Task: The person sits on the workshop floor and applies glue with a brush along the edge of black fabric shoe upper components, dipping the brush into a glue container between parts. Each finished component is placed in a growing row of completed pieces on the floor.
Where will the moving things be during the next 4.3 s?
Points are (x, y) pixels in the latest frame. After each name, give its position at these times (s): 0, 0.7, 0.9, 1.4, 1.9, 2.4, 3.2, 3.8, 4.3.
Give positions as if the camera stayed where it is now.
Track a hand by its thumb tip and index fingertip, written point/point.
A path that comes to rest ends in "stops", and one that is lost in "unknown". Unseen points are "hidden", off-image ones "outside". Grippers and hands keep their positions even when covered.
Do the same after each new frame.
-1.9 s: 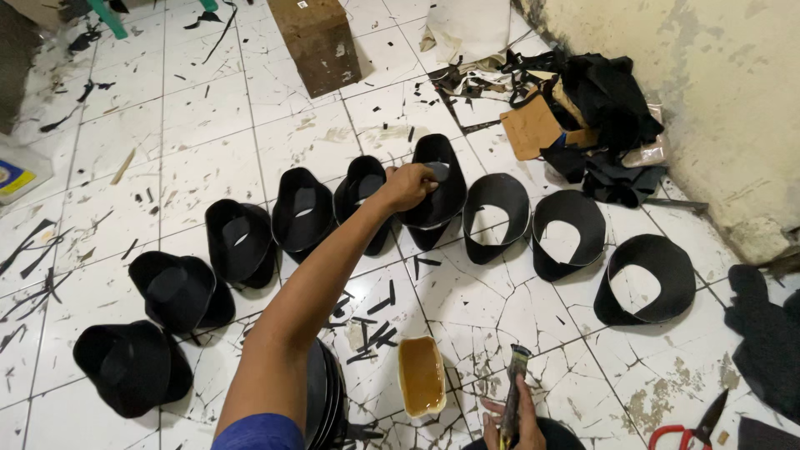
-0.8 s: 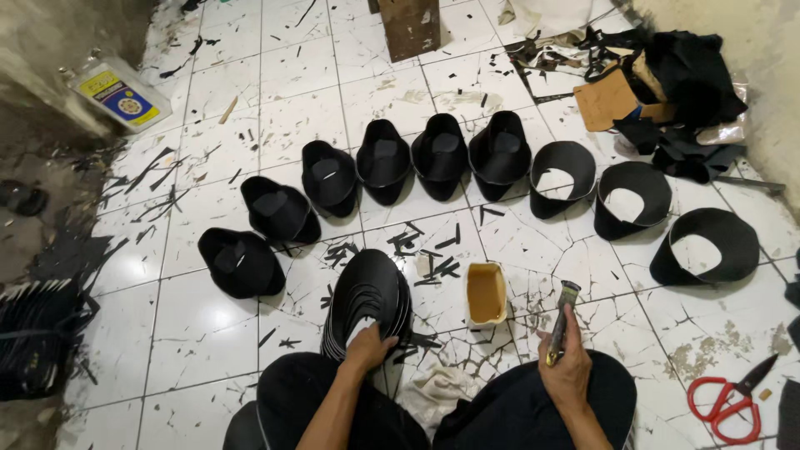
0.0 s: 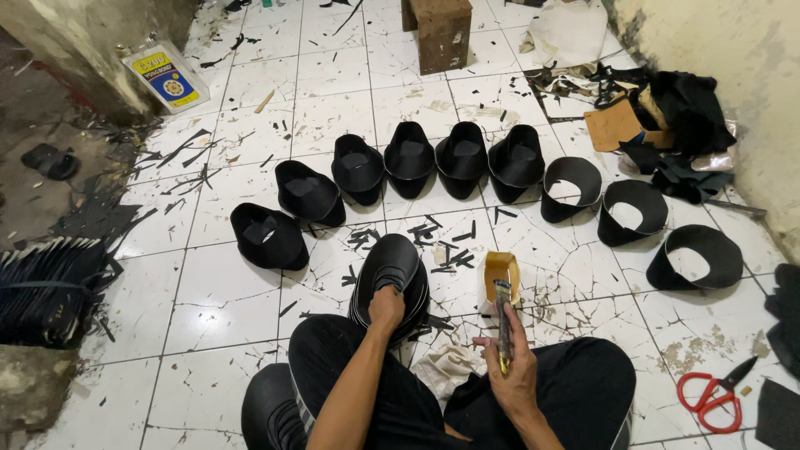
glue brush: (504, 326) (595, 307) (617, 314) (654, 319) (645, 311) (603, 297) (524, 268) (502, 298) (535, 326)
black fabric shoe upper: (391, 275) (521, 292) (538, 297) hidden (588, 344) (386, 273) (483, 353) (394, 364) (369, 316)
left hand: (407, 284)/(403, 285) (468, 357)/(462, 323) (479, 353)/(485, 321) (433, 302)/(476, 269) (474, 343)/(506, 311) (459, 319)/(470, 331) (465, 344)/(473, 328) (482, 334)/(461, 309) (442, 324)/(441, 285)
right hand: (489, 343)/(508, 304) (545, 308)/(572, 270) (564, 315)/(596, 281) (642, 313)/(633, 291) (647, 318)/(628, 288) (582, 312)/(606, 279) (497, 311)/(530, 260) (476, 346)/(507, 276) (507, 330)/(502, 298)

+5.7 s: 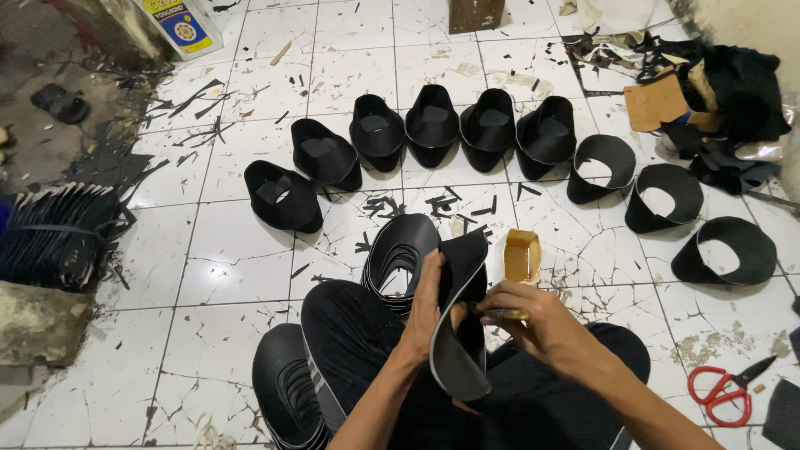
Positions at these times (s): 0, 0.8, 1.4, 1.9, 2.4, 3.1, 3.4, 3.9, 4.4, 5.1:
glue brush: (500, 312) (528, 337) (547, 354) (503, 329) (495, 275) (514, 255) (537, 251) (527, 262) (537, 266) (547, 287)
black fabric shoe upper: (459, 312) (411, 299) (368, 290) (354, 292) (457, 335) (465, 367) (446, 342) (377, 332) (384, 322) (413, 273)
left hand: (462, 300)/(447, 250) (430, 298)/(400, 247) (408, 293)/(383, 252) (399, 282)/(370, 242) (446, 296)/(441, 267) (478, 318)/(453, 290) (475, 319)/(462, 309) (443, 312)/(430, 324) (436, 308)/(435, 314) (458, 312)/(464, 302)
right hand: (492, 327)/(481, 312) (689, 311)/(704, 295) (549, 365)/(536, 344) (502, 335)/(489, 319) (467, 328)/(498, 254) (487, 305)/(519, 234) (518, 262)/(522, 239) (514, 267)/(528, 262) (529, 272)/(539, 270) (512, 290)/(515, 279)

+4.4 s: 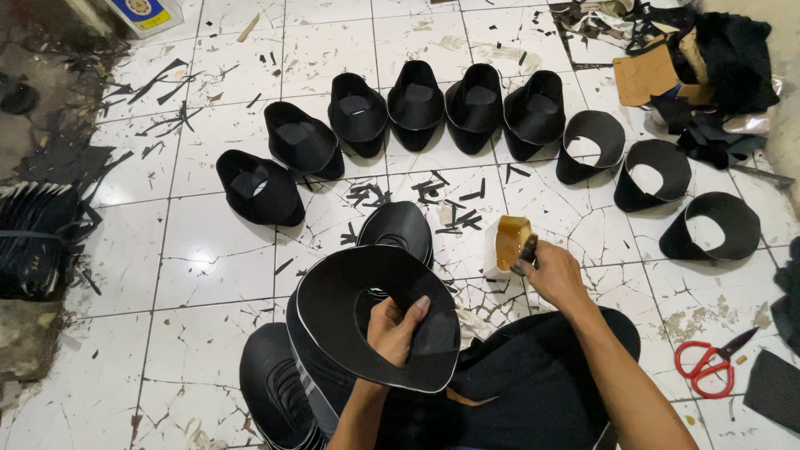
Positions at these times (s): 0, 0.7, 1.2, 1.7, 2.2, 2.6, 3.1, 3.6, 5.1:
glue brush: (528, 250) (542, 280) (521, 283) (518, 294) (503, 308) (501, 298) (554, 248) (516, 245) (507, 284)
black fabric shoe upper: (375, 318) (403, 269) (438, 319) (460, 345) (457, 347) (464, 349) (452, 328) (427, 366) (431, 340)
left hand: (427, 300)/(427, 306) (451, 307)/(457, 296) (441, 293)/(443, 272) (422, 294)/(429, 264) (415, 287)/(414, 258) (437, 299)/(446, 270) (415, 288)/(411, 254) (431, 303)/(414, 276) (432, 291)/(422, 270)
right hand: (519, 256)/(529, 253) (506, 283)/(509, 272) (497, 293)/(497, 281) (494, 301)/(495, 288) (489, 325)/(490, 317) (482, 293)/(477, 273) (531, 261)/(529, 249) (509, 253)/(518, 249) (500, 301)/(494, 301)

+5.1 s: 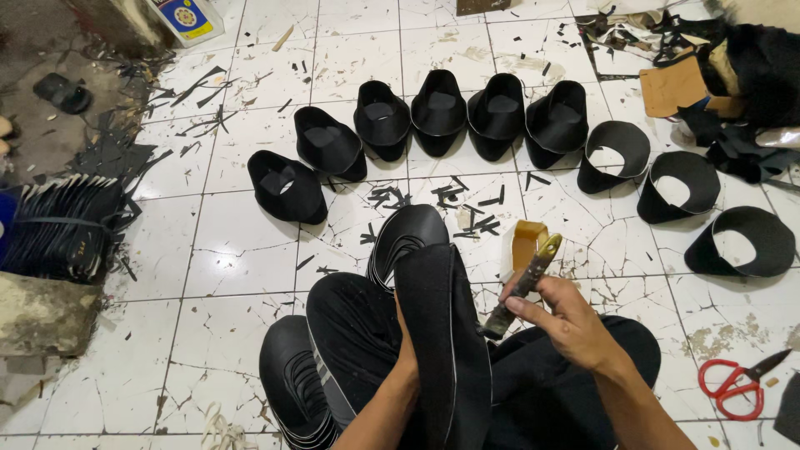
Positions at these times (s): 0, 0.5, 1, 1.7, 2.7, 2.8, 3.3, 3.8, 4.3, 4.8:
glue brush: (522, 286) (538, 285) (537, 270) (529, 286) (532, 258) (533, 255) (542, 250) (520, 259) (529, 290) (545, 287)
black fabric shoe upper: (444, 340) (457, 315) (461, 317) (441, 310) (394, 344) (392, 344) (410, 326) (407, 327) (404, 343) (430, 338)
left hand: (447, 292)/(438, 271) (457, 285)/(457, 272) (469, 309)/(469, 288) (456, 294)/(454, 267) (442, 313)/(439, 324) (434, 317)/(437, 322) (456, 312)/(449, 335) (450, 308)/(445, 330) (423, 290)/(431, 317) (450, 299)/(451, 306)
right hand: (514, 303)/(508, 303) (502, 310)/(523, 261) (509, 277)/(510, 262) (505, 290)/(506, 277) (524, 260)/(532, 254) (524, 260)/(534, 256) (521, 265)/(517, 254) (502, 275)/(501, 261) (513, 304)/(510, 293) (509, 291)/(512, 277)

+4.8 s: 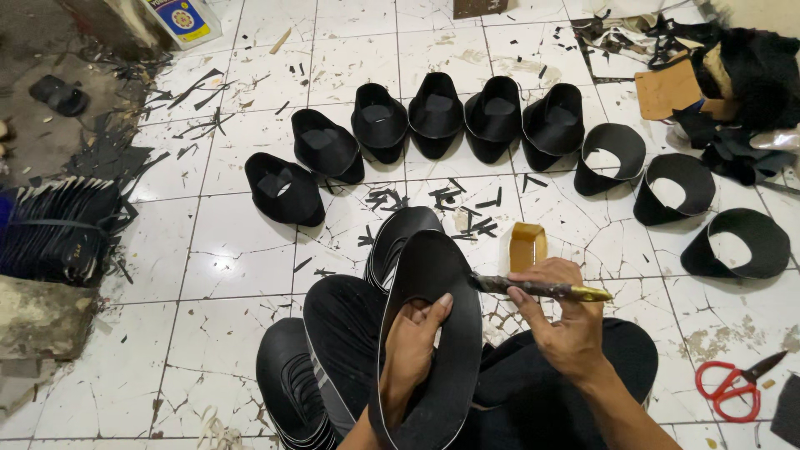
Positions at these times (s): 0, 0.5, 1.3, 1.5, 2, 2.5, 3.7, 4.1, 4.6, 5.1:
glue brush: (541, 289) (533, 307) (528, 302) (538, 314) (526, 346) (516, 337) (561, 304) (562, 306) (578, 296) (596, 292)
black fabric shoe upper: (428, 340) (420, 325) (430, 332) (429, 327) (420, 306) (416, 293) (619, 147) stops
left hand: (447, 301)/(449, 308) (423, 282)/(427, 309) (452, 300)/(442, 315) (447, 293)/(437, 314) (430, 272)/(425, 291) (409, 255)/(415, 277) (638, 138)/(652, 131) (645, 176)/(663, 161) (583, 337)/(604, 323) (546, 407)/(561, 392)
right hand: (506, 293)/(509, 278) (514, 315)/(509, 308) (502, 308)/(502, 293) (508, 321)/(505, 306) (503, 355)/(498, 344) (510, 354)/(505, 347) (552, 291)/(545, 290) (551, 292)/(545, 290) (566, 284)/(560, 283) (582, 275)/(578, 273)

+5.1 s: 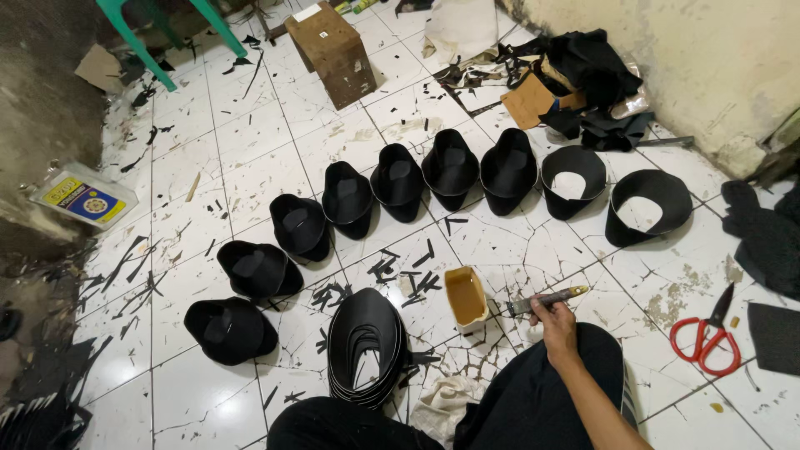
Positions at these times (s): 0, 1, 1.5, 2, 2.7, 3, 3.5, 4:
glue brush: (548, 300) (556, 296) (511, 307) (502, 294) (483, 307) (468, 318) (478, 293) (480, 293)
black fabric shoe upper: (365, 337) (373, 330) (389, 322) (447, 341) (397, 410) (398, 428) (382, 371) (367, 389)
left hand: outside/(535, 430) (419, 338)/(399, 326) (369, 319)/(378, 318) (457, 374)/(454, 363) (415, 346)/(422, 342) (466, 355)/(430, 334) (440, 360)/(425, 316) (416, 372)/(401, 335)
right hand: (528, 289)/(525, 288) (538, 285)/(536, 282) (501, 315)/(499, 290) (472, 340)/(499, 266) (456, 345)/(468, 282) (456, 371)/(458, 291) (463, 331)/(469, 276) (470, 300)/(478, 289)

